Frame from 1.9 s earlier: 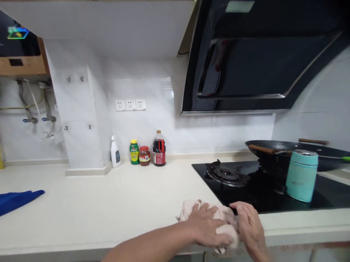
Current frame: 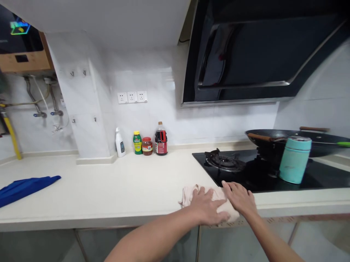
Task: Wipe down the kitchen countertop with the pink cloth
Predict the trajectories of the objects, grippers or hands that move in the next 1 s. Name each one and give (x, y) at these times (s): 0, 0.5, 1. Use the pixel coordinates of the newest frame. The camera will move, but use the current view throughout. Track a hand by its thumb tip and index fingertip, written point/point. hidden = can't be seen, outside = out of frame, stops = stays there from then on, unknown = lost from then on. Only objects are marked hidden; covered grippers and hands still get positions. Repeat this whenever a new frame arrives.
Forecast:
pink cloth: (211, 204) (154, 208) (101, 192)
left hand: (234, 220)/(227, 202) (165, 216)/(165, 200) (114, 185)/(110, 181)

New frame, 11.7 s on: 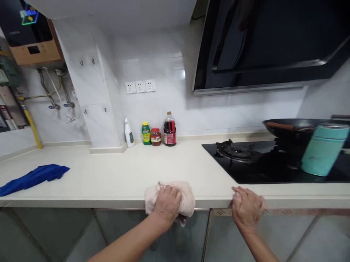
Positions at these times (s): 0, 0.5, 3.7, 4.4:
pink cloth: (171, 199) (196, 197) (230, 197) hidden
left hand: (178, 206)/(178, 196) (207, 202)/(207, 195) (149, 183)/(149, 182) (150, 183)/(149, 183)
right hand: (237, 196)/(233, 189) (203, 208)/(201, 192) (237, 180)/(236, 166) unknown

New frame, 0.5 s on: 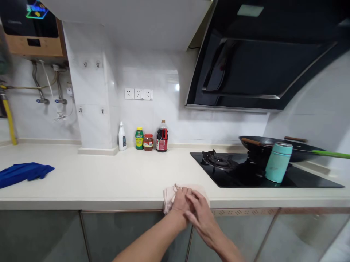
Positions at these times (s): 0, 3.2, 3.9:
pink cloth: (186, 199) (214, 199) hidden
left hand: (195, 204)/(194, 198) (143, 185)/(142, 185) (143, 186)/(142, 186)
right hand: (191, 208)/(191, 194) (220, 184)/(219, 172) unknown

